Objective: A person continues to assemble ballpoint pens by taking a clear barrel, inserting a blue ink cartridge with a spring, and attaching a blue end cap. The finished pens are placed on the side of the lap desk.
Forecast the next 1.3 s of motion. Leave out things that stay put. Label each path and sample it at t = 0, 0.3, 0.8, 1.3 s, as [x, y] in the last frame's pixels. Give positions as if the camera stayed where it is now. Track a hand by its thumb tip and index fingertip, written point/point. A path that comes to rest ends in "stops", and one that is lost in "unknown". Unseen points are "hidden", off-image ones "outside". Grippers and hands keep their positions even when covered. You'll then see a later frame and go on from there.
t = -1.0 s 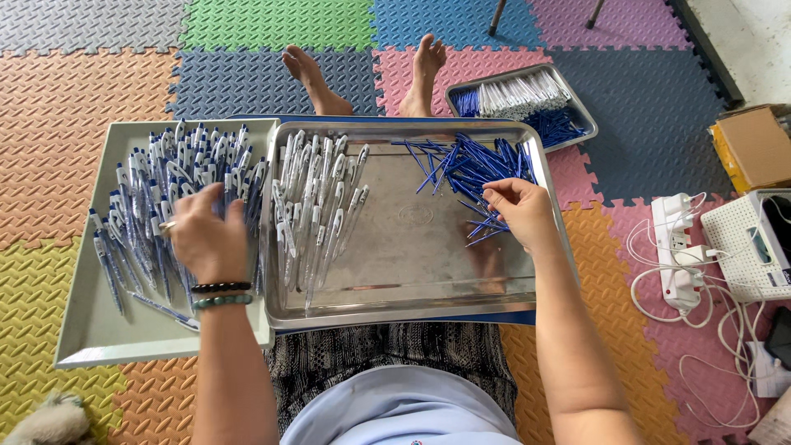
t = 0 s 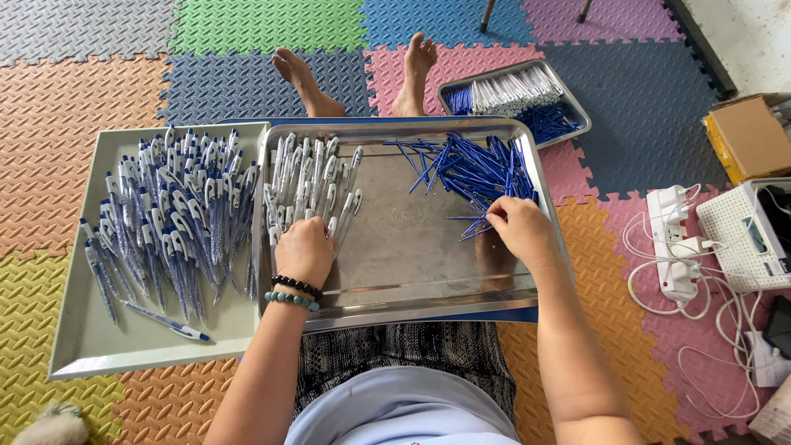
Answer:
clear pen barrel with white clip: hidden [326, 235] [389, 219] [398, 223]
left hand: [334, 244]/[324, 238] [328, 229]/[324, 226] [396, 217]/[390, 195] [404, 222]/[404, 204]
right hand: [490, 217]/[491, 215] [477, 227]/[477, 226] [453, 218]/[458, 213] [465, 230]/[469, 225]

